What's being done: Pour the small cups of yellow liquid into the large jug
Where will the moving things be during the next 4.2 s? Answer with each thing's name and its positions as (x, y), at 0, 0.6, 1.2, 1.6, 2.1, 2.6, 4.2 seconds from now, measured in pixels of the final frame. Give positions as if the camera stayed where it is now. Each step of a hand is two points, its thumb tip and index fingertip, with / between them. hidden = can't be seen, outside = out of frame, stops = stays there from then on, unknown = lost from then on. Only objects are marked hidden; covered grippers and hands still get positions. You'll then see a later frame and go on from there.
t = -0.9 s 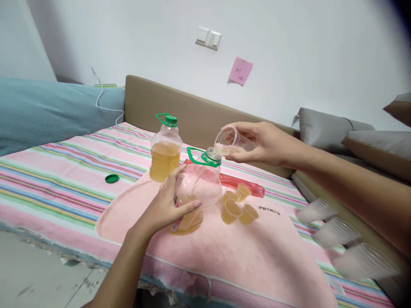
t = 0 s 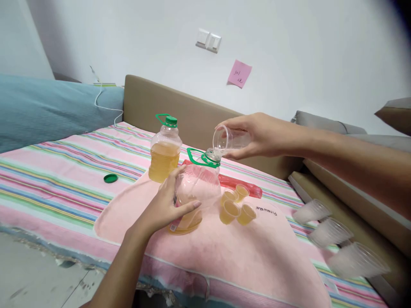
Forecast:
small clear plastic cup: (230, 140) (225, 138) (217, 139) (219, 139) (236, 149) (286, 205) (271, 201)
left hand: (198, 202)/(184, 167) (198, 201)/(185, 167) (199, 201)/(185, 167) (198, 200)/(184, 167) (197, 198)/(185, 166) (189, 195)/(179, 164) unknown
right hand: (221, 161)/(225, 148) (224, 160)/(223, 145) (204, 148)/(213, 138) (230, 152)/(222, 143) (232, 154)/(230, 139) (287, 203)/(292, 196) (270, 207)/(282, 199)

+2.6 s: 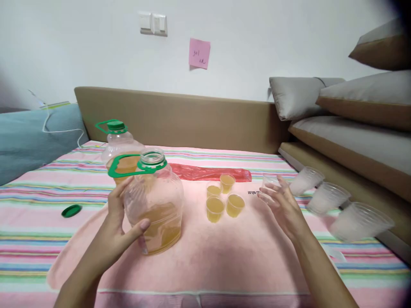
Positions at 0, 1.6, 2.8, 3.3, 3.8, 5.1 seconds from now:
small clear plastic cup: (271, 188) (253, 190) (248, 188) (246, 189) stops
right hand: (269, 187)/(276, 175) (252, 197)/(264, 183) (249, 194)/(258, 182) (246, 195)/(258, 181) (247, 194)/(260, 178) (245, 193)/(256, 183)

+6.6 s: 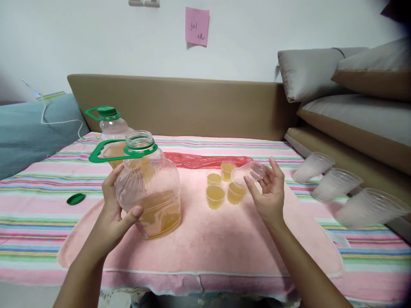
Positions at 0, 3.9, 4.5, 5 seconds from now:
small clear plastic cup: (247, 175) (347, 168) (340, 175) (338, 182)
right hand: (246, 179)/(267, 159) (348, 149)/(366, 146) (335, 170)/(346, 158) (350, 162)/(343, 155)

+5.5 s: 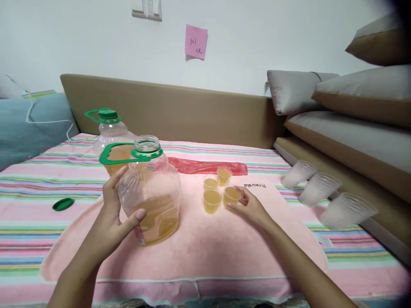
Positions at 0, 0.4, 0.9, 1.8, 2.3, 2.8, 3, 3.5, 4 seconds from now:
large open plastic jug with green handle: (152, 192) (152, 191) (154, 193) (150, 199) (148, 200) stops
small clear plastic cup: (231, 198) (234, 198) (248, 179) (194, 147) (192, 147) (193, 146) (192, 144) (192, 141) (190, 137)
left hand: (145, 204)/(121, 169) (146, 206)/(124, 170) (148, 205)/(126, 168) (150, 213)/(129, 173) stops
right hand: (227, 203)/(232, 188) (230, 198)/(232, 187) (243, 177)/(245, 165) (160, 144)/(169, 132) (154, 150)/(166, 133) (153, 150)/(164, 132) (154, 151)/(164, 131) (153, 154)/(160, 128) (148, 154)/(155, 128)

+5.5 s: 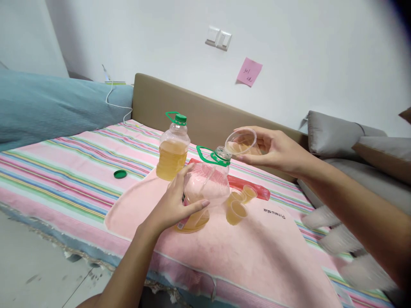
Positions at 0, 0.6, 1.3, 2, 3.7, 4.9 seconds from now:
small clear plastic cup: (245, 145) (244, 144) (244, 141) (242, 139) (232, 137) (272, 196)
left hand: (209, 201)/(194, 164) (208, 201)/(194, 165) (208, 202)/(194, 165) (208, 201)/(194, 165) (207, 199)/(193, 163) (200, 193)/(190, 161)
right hand: (237, 160)/(232, 140) (237, 160)/(230, 140) (235, 161)/(229, 142) (236, 156)/(225, 140) (219, 144)/(223, 131) (271, 197)/(273, 188)

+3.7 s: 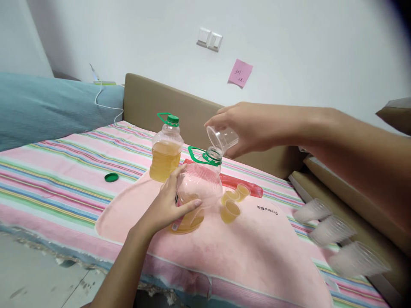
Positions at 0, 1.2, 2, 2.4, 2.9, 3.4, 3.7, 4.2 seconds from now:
small clear plastic cup: (222, 138) (263, 194) (253, 198) stops
left hand: (200, 199)/(186, 164) (194, 194)/(183, 162) (191, 194)/(179, 162) (190, 194)/(181, 162) (189, 195)/(176, 161) (190, 195)/(179, 162) stops
right hand: (210, 145)/(214, 133) (262, 195)/(265, 187) (253, 204)/(261, 196) (250, 201)/(256, 186) (253, 198)/(269, 191) (252, 199)/(271, 190) (250, 199)/(261, 192) (251, 198)/(268, 189)

